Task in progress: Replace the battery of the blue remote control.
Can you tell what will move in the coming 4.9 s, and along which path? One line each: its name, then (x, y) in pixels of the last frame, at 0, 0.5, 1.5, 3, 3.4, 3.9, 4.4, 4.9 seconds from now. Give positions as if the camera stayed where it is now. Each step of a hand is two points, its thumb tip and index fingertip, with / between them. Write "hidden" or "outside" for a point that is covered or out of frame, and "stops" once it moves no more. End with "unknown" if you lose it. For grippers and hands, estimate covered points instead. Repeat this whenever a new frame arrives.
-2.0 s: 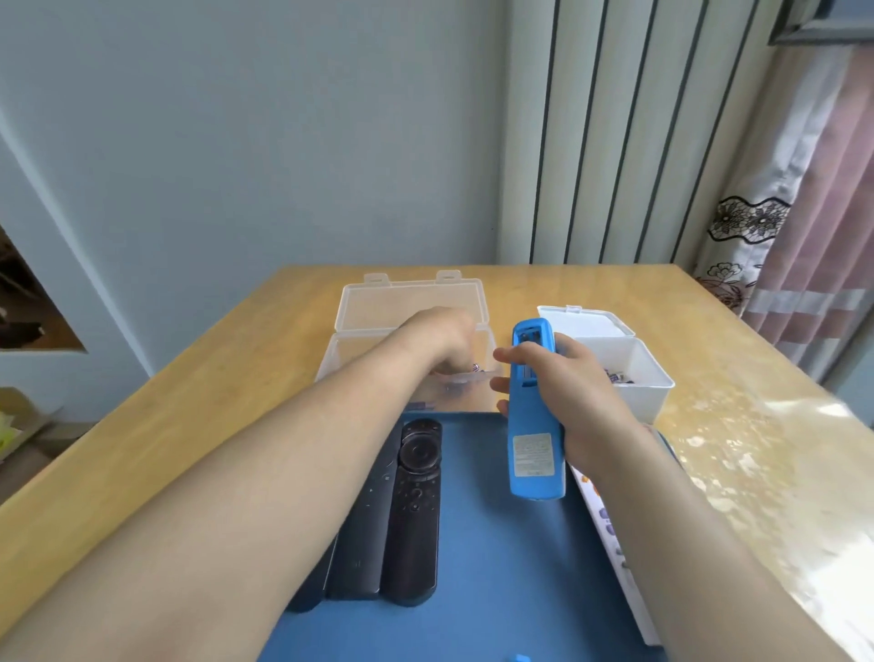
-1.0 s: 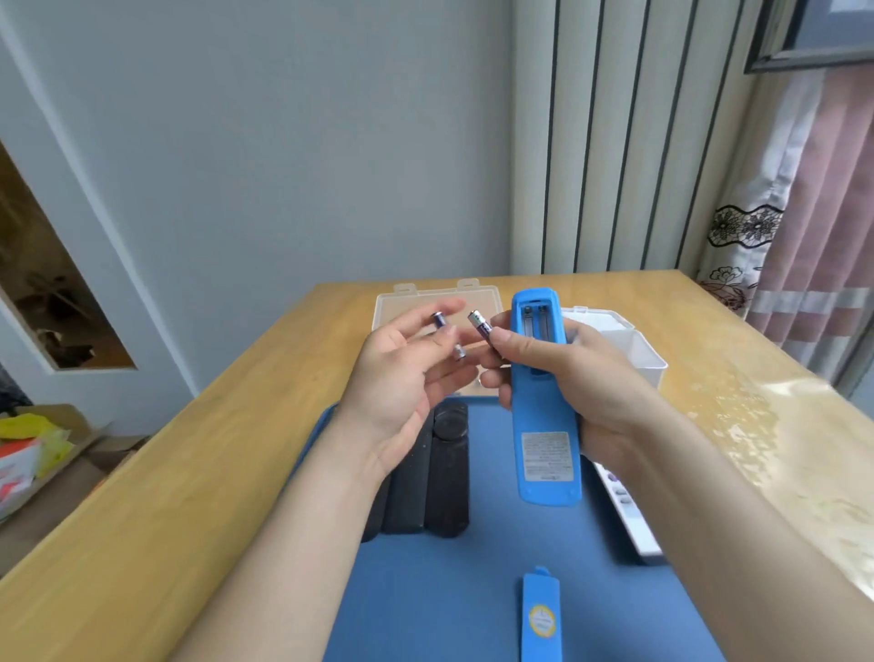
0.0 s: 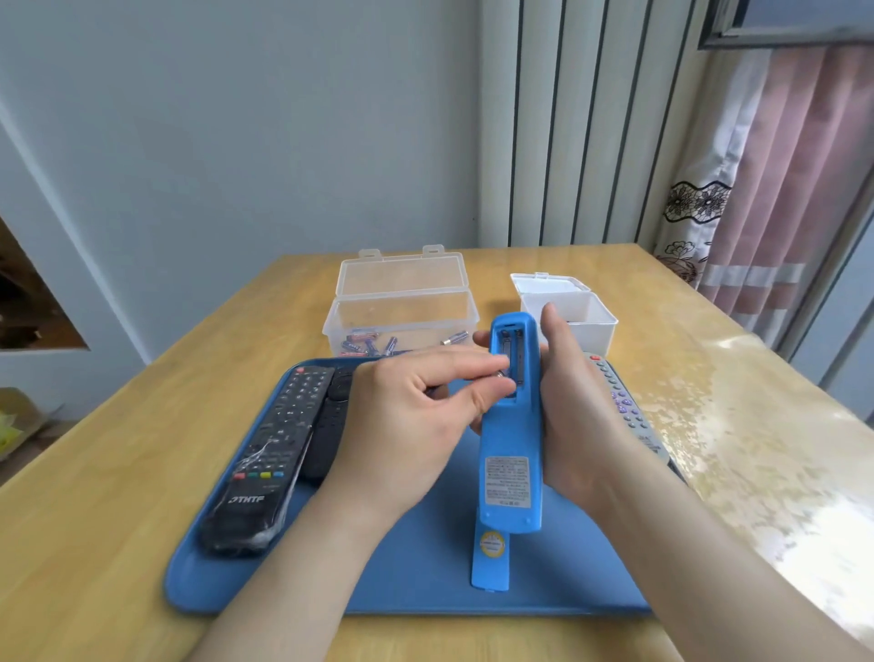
blue remote with white button face: (512, 423) (510, 417) (472, 448) (495, 417) (510, 419) (497, 419) (491, 426) (504, 422)
purple AAA battery: (507, 369) (522, 360) (461, 366) (515, 349) (524, 352) (502, 359) (492, 365) (507, 367)
purple AAA battery: hidden hidden (398, 365) (452, 334) (479, 364) (463, 347) (478, 357) (495, 367)
left hand: (509, 380)/(509, 354) (520, 394)/(523, 359) (465, 373)/(467, 315) (459, 343)/(473, 322) (474, 351)/(494, 343) (465, 338)/(469, 312) (485, 354)/(479, 321) (477, 349)/(492, 325)
right hand: (537, 303)/(464, 343) (541, 297)/(473, 329) (469, 311)/(416, 359) (445, 365)/(463, 349) (476, 340)/(474, 347) (519, 297)/(453, 344) (506, 309)/(450, 338) (491, 324)/(463, 336)

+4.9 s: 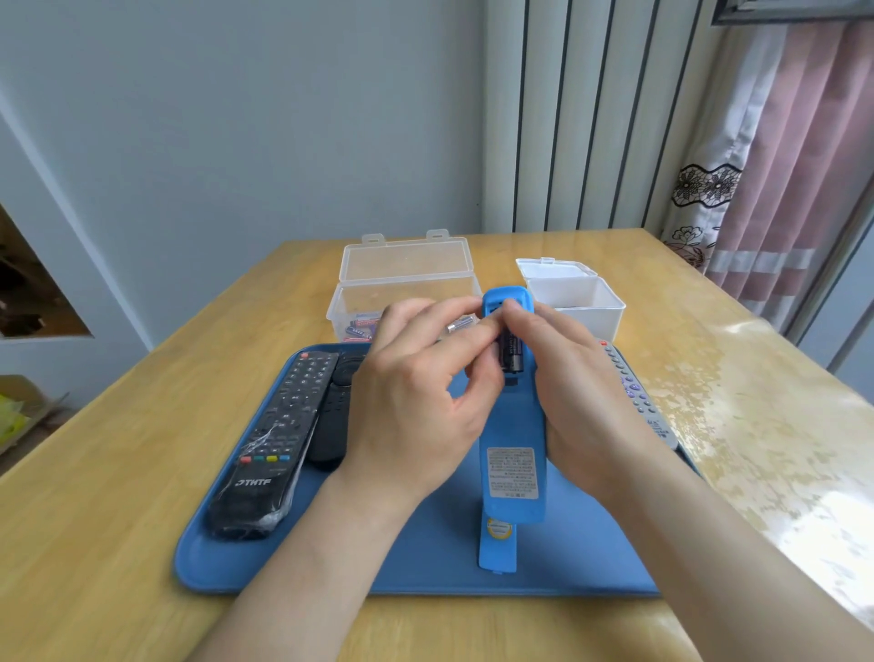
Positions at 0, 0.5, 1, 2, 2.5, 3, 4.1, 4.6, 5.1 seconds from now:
blue remote with white button face: (512, 405) (568, 381) (530, 412) (519, 415) (524, 404) (526, 403) (518, 405) (492, 424) (492, 424)
blue battery cover: (498, 538) (500, 529) (456, 369) (464, 328) (447, 339) (478, 346) (518, 347) (483, 360) (456, 367)
purple AAA battery: (516, 349) (577, 315) (522, 352) (518, 352) (528, 342) (537, 332) hidden hidden hidden
purple AAA battery: (504, 349) (563, 310) (508, 355) (504, 353) (514, 342) (523, 331) hidden hidden hidden
left hand: (486, 331)/(501, 307) (522, 534)/(531, 469) (472, 355)/(487, 354) (473, 334)/(451, 326) (454, 331)/(456, 290) (512, 379)/(484, 342) (524, 369)/(516, 322) (474, 351)/(460, 289) (480, 338)/(459, 318)
right hand: (499, 306)/(471, 318) (551, 307)/(539, 308) (528, 292)/(474, 338) (503, 306)/(470, 333) (523, 289)/(478, 314) (481, 340)/(483, 318) (538, 278)/(479, 325) (453, 342)/(439, 344) (439, 385)/(425, 344)

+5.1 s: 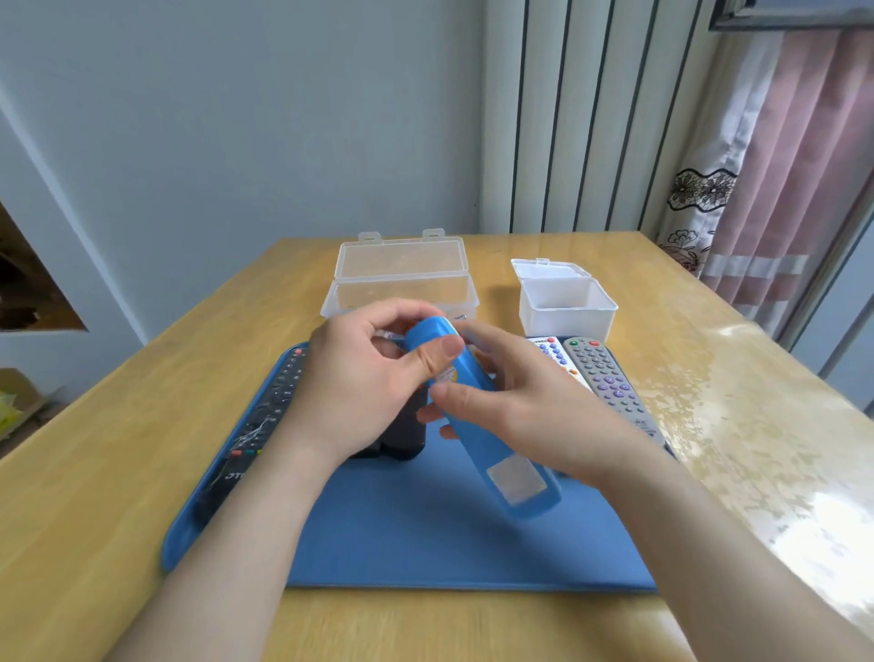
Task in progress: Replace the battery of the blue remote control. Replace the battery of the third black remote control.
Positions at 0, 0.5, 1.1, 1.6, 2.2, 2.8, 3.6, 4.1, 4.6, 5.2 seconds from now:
blue remote with white button face: (481, 420) (513, 390) (512, 385) (506, 380) hidden hidden (529, 407) stops
slim black remote with round pad: (406, 423) (406, 423) (416, 361) (451, 376) (482, 325) (485, 327) (518, 325) (541, 334) (566, 330) (558, 350)
black battery cover: hidden hidden hidden hidden (482, 359) (486, 365) (513, 351) (528, 342) (523, 321) (487, 498)
left hand: (470, 335)/(451, 315) (535, 439)/(523, 402) (478, 400)/(479, 377) (447, 398)/(440, 373) (483, 336)/(486, 317) (490, 357)/(484, 313) (505, 400)/(531, 320) (473, 357)/(503, 322) (434, 323)/(463, 308) (473, 417)/(496, 426)
right hand: (430, 382)/(417, 341) (551, 378)/(551, 343) (504, 388)/(492, 390) (497, 378)/(483, 363) (488, 313)/(449, 329) (483, 330)/(458, 318) (512, 297)/(492, 324) (558, 281)/(521, 308) (582, 286)/(548, 308) (568, 282)/(507, 291)

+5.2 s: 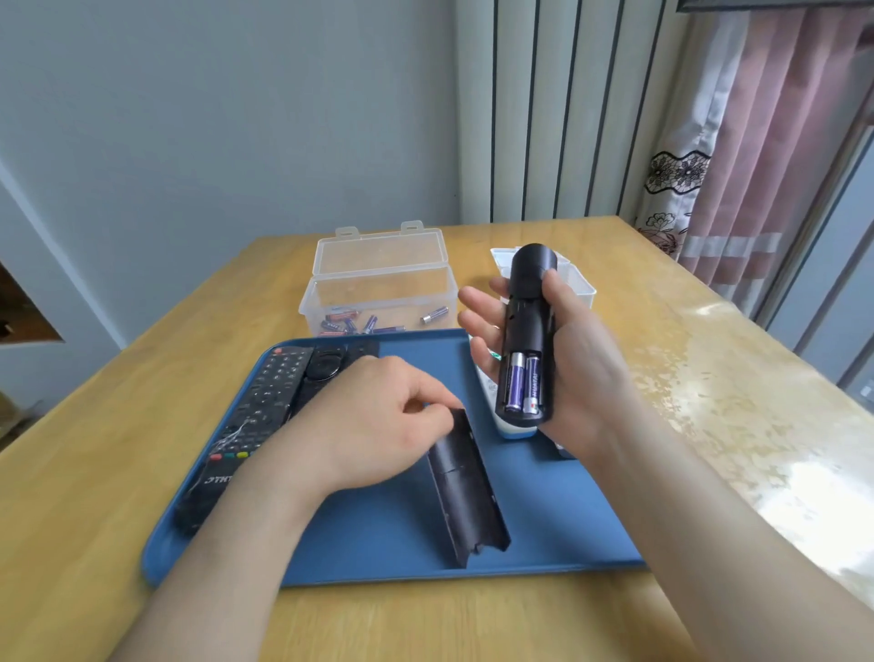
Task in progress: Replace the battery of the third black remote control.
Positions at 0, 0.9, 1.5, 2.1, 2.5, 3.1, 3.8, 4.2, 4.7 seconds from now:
slim black remote with round pad: (529, 336) (515, 337) (516, 338) (514, 341) (536, 337) (421, 369) (448, 384) (451, 380) (455, 387)
purple AAA battery: (515, 382) (499, 393) (501, 395) (488, 387) hidden hidden hidden hidden hidden
purple AAA battery: (533, 385) (516, 395) (512, 396) (513, 396) (532, 368) (365, 327) (415, 320) (420, 313) (418, 321)
left hand: (452, 407)/(475, 415) (485, 375)/(475, 371) (500, 382)/(489, 359) (495, 364)/(493, 286) (529, 378)/(518, 336) (344, 271)/(344, 287) (409, 317)/(392, 297) (414, 315)/(396, 292) (414, 319)/(389, 299)
right hand: (542, 269)/(483, 280) (527, 269)/(471, 282) (528, 269)/(478, 281) (526, 275)/(470, 285) (559, 281)/(510, 283) (414, 388)/(406, 310) (411, 353)/(420, 365) (414, 347)/(432, 360) (424, 340)/(436, 365)

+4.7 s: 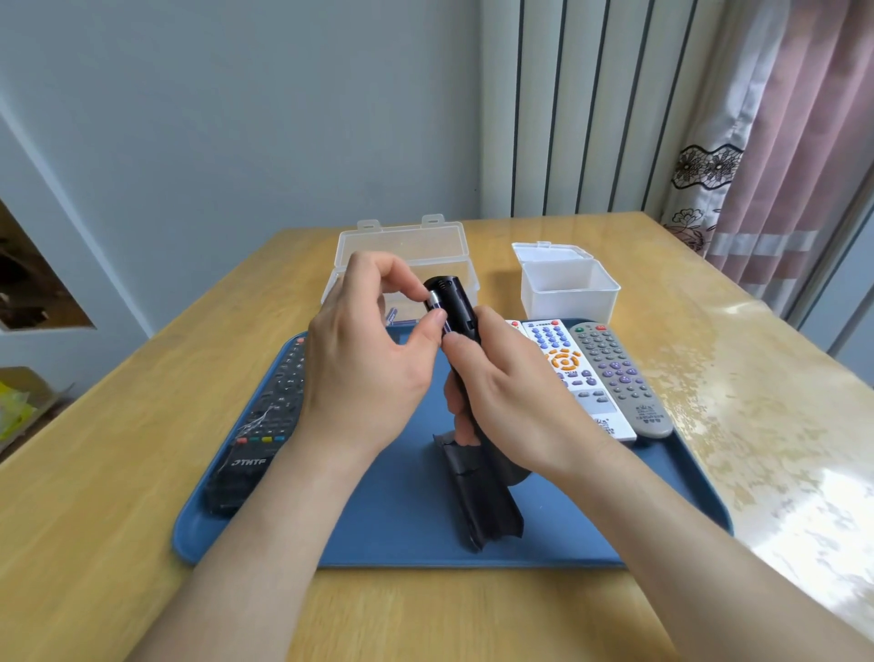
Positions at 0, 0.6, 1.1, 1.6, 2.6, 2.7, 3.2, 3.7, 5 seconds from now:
slim black remote with round pad: (475, 379) (479, 381) (479, 379) (495, 364) (620, 268) (605, 277) (484, 282) (499, 276) (504, 249)
purple AAA battery: (440, 313) (431, 295) (404, 313) (447, 298) hidden hidden hidden hidden hidden
left hand: (436, 311)/(412, 290) (447, 302)/(430, 300) (430, 312)/(421, 305) (434, 301)/(452, 291) (523, 213)/(551, 193) (483, 217)/(513, 204) (432, 274)/(433, 304) (461, 265)/(455, 292) (439, 236)/(464, 225)
right hand: (446, 332)/(456, 357) (444, 327)/(459, 360) (442, 351)/(462, 369) (448, 308)/(437, 335) (577, 272)/(585, 259) (561, 279)/(569, 268) (459, 292)/(459, 275) (464, 286)/(462, 272) (457, 227)/(466, 242)

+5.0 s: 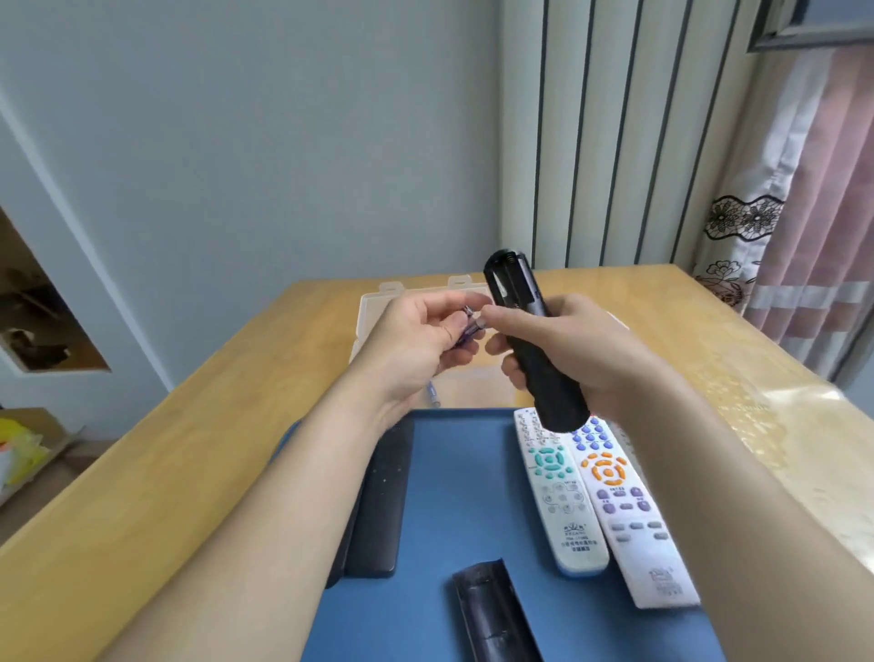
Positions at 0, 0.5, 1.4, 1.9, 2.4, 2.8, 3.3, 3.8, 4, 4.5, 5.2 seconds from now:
slim black remote with round pad: (535, 341) (566, 472) (539, 530) (541, 522) (532, 536) (508, 565) (519, 575) (569, 509) (573, 499) (552, 516) (529, 550)
purple AAA battery: (471, 329) (482, 413) (503, 434) (517, 447) (519, 455) (477, 459) (480, 458) (572, 417) (583, 414) (554, 424) (505, 448)
purple AAA battery: (432, 393) (419, 463) hidden hidden hidden (409, 473) (444, 456) (474, 442) (519, 475) (480, 458) (484, 456)
left hand: (460, 319)/(488, 309) (443, 418)/(462, 406) (518, 459)/(529, 411) (511, 461)/(523, 424) (522, 472)/(536, 447) (504, 497)/(498, 419) (462, 428)/(485, 419) (483, 452)/(499, 422) (511, 472)/(544, 458) (490, 445)/(462, 433) (489, 442)/(473, 416)
right hand: (481, 316)/(490, 330) (499, 431)/(496, 434) (479, 488)/(483, 498) (486, 486)/(483, 490) (475, 499)/(477, 506) (459, 543)/(456, 549) (485, 462)/(452, 507) (520, 436)/(520, 454) (513, 455)/(516, 448) (489, 472)/(491, 451) (486, 507)/(465, 494)

